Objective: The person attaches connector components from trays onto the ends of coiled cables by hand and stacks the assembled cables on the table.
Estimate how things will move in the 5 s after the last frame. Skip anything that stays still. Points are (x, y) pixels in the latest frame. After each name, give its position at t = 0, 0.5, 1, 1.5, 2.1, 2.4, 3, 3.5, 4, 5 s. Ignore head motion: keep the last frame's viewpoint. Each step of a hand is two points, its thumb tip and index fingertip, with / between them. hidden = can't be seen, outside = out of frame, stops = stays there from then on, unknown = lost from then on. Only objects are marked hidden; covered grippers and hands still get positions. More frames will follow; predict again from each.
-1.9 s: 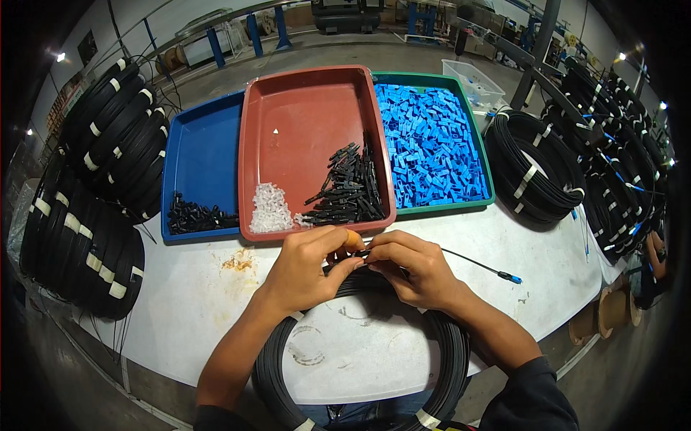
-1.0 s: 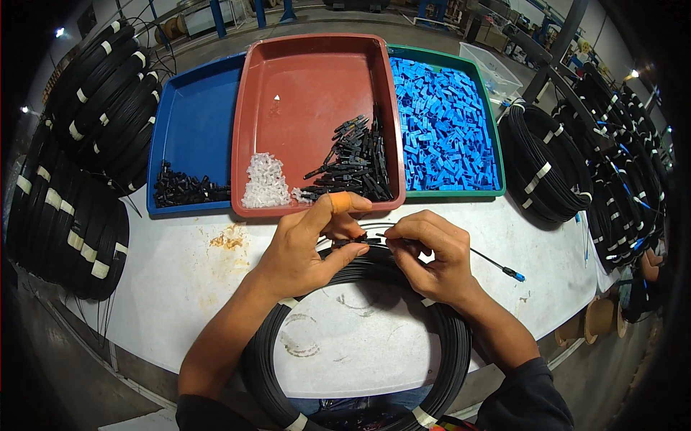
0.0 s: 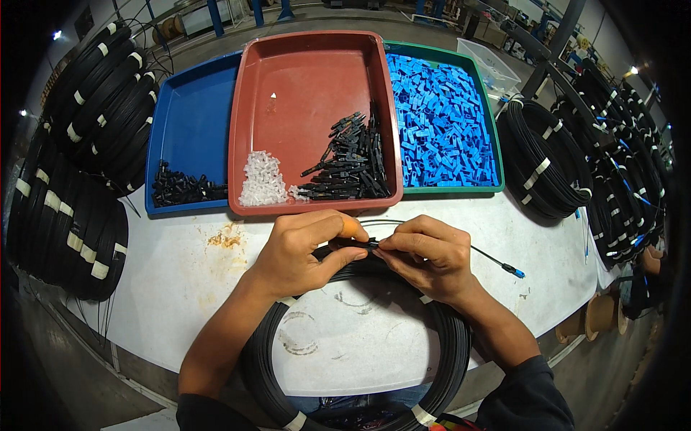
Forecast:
black connector body: (356, 244) (359, 249) (357, 246) (363, 244) (367, 246) (371, 248) (371, 248) (372, 248) (371, 250) (375, 238)
left hand: (364, 252)/(361, 236) (360, 256)/(362, 244) (356, 251)/(354, 240) (358, 252)/(354, 238) (356, 252)/(353, 246) (358, 259)/(353, 257) (358, 258)/(355, 256) (358, 261)/(359, 255) (362, 261)/(359, 255) (352, 245)/(353, 211)
right hand: (383, 254)/(384, 242) (380, 256)/(382, 245) (383, 255)/(379, 239) (385, 250)/(388, 239) (382, 251)/(382, 240) (382, 253)/(383, 240) (380, 253)/(380, 237) (379, 258)/(379, 239) (379, 261)/(378, 242) (399, 252)/(376, 221)

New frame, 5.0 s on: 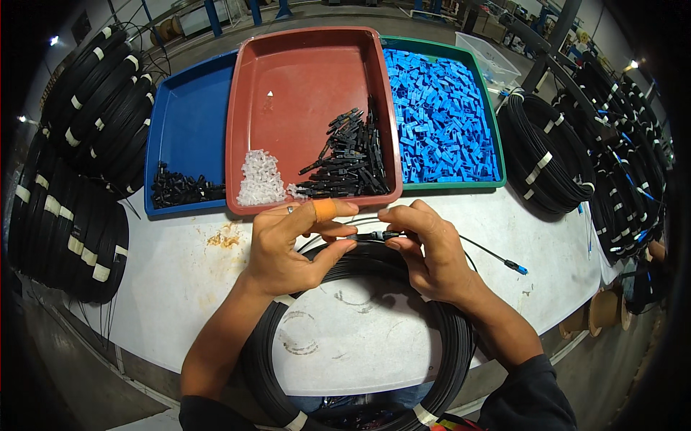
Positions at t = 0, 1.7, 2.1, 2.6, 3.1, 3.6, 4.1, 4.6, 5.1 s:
coiled black cable: (358, 339) (342, 326) (350, 333) (355, 337) stops
black connector body: (370, 236) (370, 253) (366, 244) (366, 233) (362, 234) (361, 237) (361, 238) (364, 243) (366, 248)
small clear plastic cap: hidden hidden (296, 163) (339, 228) (346, 233) (346, 234) (347, 237) (348, 243) (349, 254)
left hand: (347, 244)/(347, 209) (254, 158)/(257, 159) (298, 165)/(290, 159) (335, 232)/(332, 224) (338, 241)/(337, 228) (338, 242)/(338, 230) (337, 244)/(338, 233) (342, 246)/(341, 232) (350, 263)/(349, 241)
right hand: (395, 250)/(370, 219) (391, 255)/(381, 240) (385, 248)/(377, 235) (386, 242)/(380, 226) (385, 243)/(378, 228) (385, 244)/(379, 229) stops

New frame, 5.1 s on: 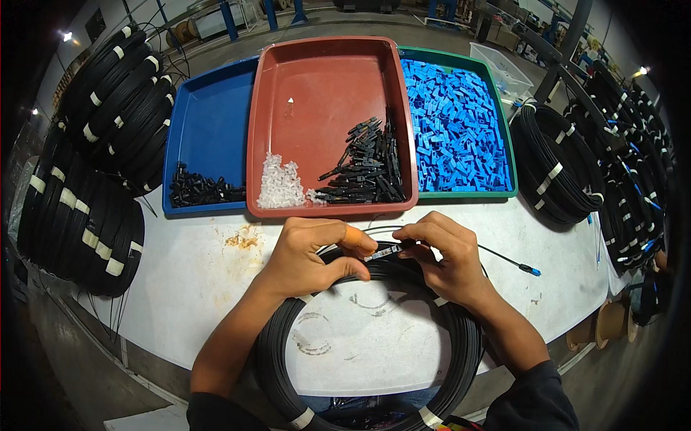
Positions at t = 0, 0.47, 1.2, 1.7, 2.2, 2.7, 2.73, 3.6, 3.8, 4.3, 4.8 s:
coiled black cable: (369, 340) (369, 339) (371, 341) (384, 351) (388, 342) (392, 328) (392, 327) (384, 337) (375, 340) (366, 343) (368, 341)
black connector body: (384, 252) (378, 259) (377, 258) (358, 259) (346, 265) (353, 265) (353, 265) (365, 265) (369, 258) (374, 245) (385, 247)
small clear plastic cap: (368, 258) (363, 264) (362, 260) hidden hidden hidden hidden hidden (358, 258) (365, 243) hidden
blue connector housing: hidden hidden hidden hidden hidden hidden hidden (441, 131) (378, 161) (353, 241) hidden
left hand: (368, 267)/(368, 245) (370, 273)/(371, 245) (365, 263)/(363, 245) (344, 265)/(337, 246) (374, 207)/(361, 181) (454, 162)/(460, 155) (456, 157)/(462, 151) (433, 132)/(430, 124) (379, 169)/(381, 144) (352, 242)/(359, 234) (370, 249)/(376, 237)
right hand: (404, 250)/(401, 239) (401, 260)/(397, 251) (394, 259)/(393, 250) (380, 269)/(375, 252) (370, 278)/(362, 263) (377, 286)/(362, 269) (377, 287)/(362, 269) (386, 274)/(377, 262) (394, 264)/(384, 251) (404, 258)/(389, 243) (401, 266)/(387, 247)

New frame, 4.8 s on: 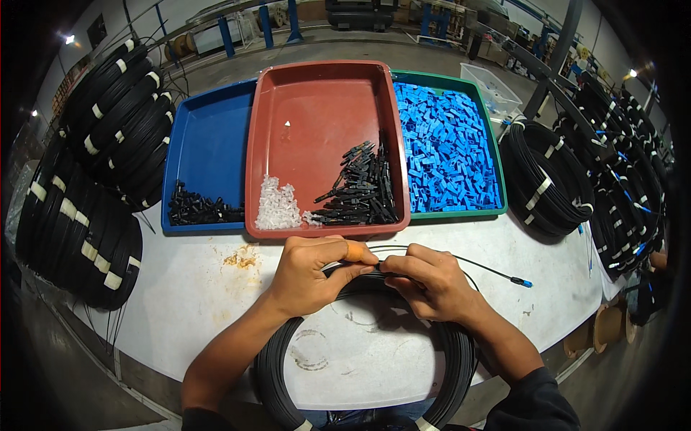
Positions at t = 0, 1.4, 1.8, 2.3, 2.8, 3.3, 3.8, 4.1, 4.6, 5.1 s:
black connector body: (380, 266) (386, 258) (381, 262) (376, 271) (382, 270) (379, 268) (381, 275) stops
blue connector housing: hidden (352, 257) (349, 262) (352, 271) (361, 275) (360, 270) (361, 281) stops
left hand: (366, 268)/(372, 257) (360, 268)/(355, 248) (359, 268)/(349, 232) (362, 280)/(358, 217) (370, 291)/(377, 234) (366, 280)/(359, 245) (366, 286)/(362, 260) (371, 290)/(374, 269) (369, 292)/(359, 260) (370, 290)/(369, 256)
right hand: (396, 284)/(382, 266) (401, 271)/(398, 244) (398, 274)/(399, 245) (394, 283)/(392, 259) (396, 276)/(402, 265) (398, 272)/(397, 260) (400, 277)/(402, 270) (404, 282)/(404, 277) stops

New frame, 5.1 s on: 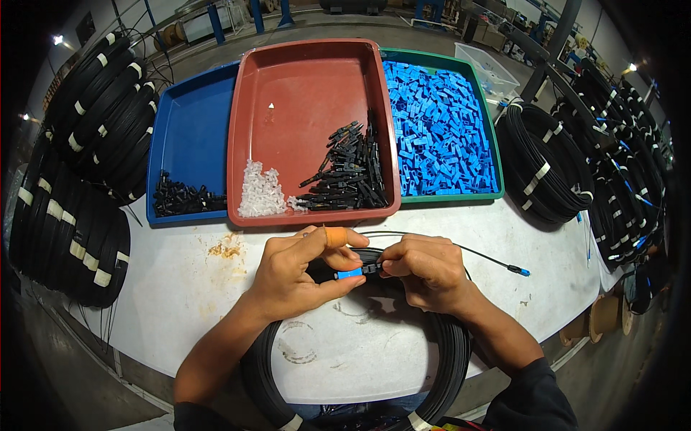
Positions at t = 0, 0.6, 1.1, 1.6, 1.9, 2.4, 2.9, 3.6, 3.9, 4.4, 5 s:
left hand: (358, 281)/(355, 244) (360, 276)/(359, 236) (359, 275)/(357, 244) (358, 277)/(351, 249) (358, 275)/(350, 254) (360, 278)/(359, 265) (359, 282)/(358, 277) (358, 285)/(358, 279) stops
right hand: (397, 272)/(393, 269) (388, 270)/(388, 266) (391, 269)/(391, 266) (391, 270)/(391, 265) (391, 270)/(390, 265) (385, 274)/(387, 264) (384, 276)/(382, 262) (380, 279)/(375, 263) stops

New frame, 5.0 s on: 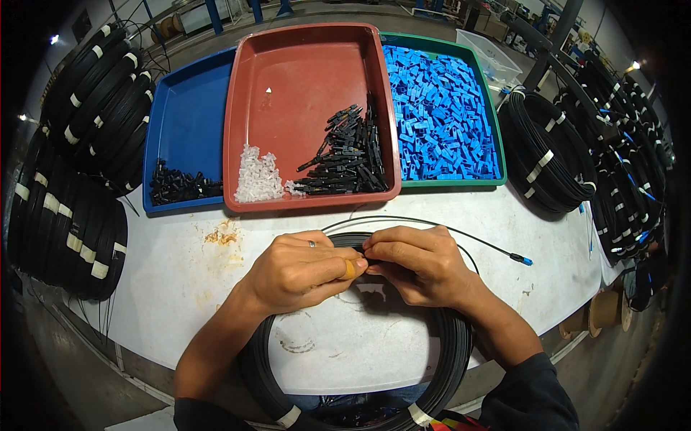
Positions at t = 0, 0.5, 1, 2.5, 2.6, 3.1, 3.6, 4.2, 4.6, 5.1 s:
left hand: (358, 275)/(358, 269) (358, 274)/(355, 271) (359, 274)/(355, 272) (360, 277)/(359, 269) (359, 275)/(361, 250) (358, 270)/(361, 258) (358, 272)/(358, 269) stops

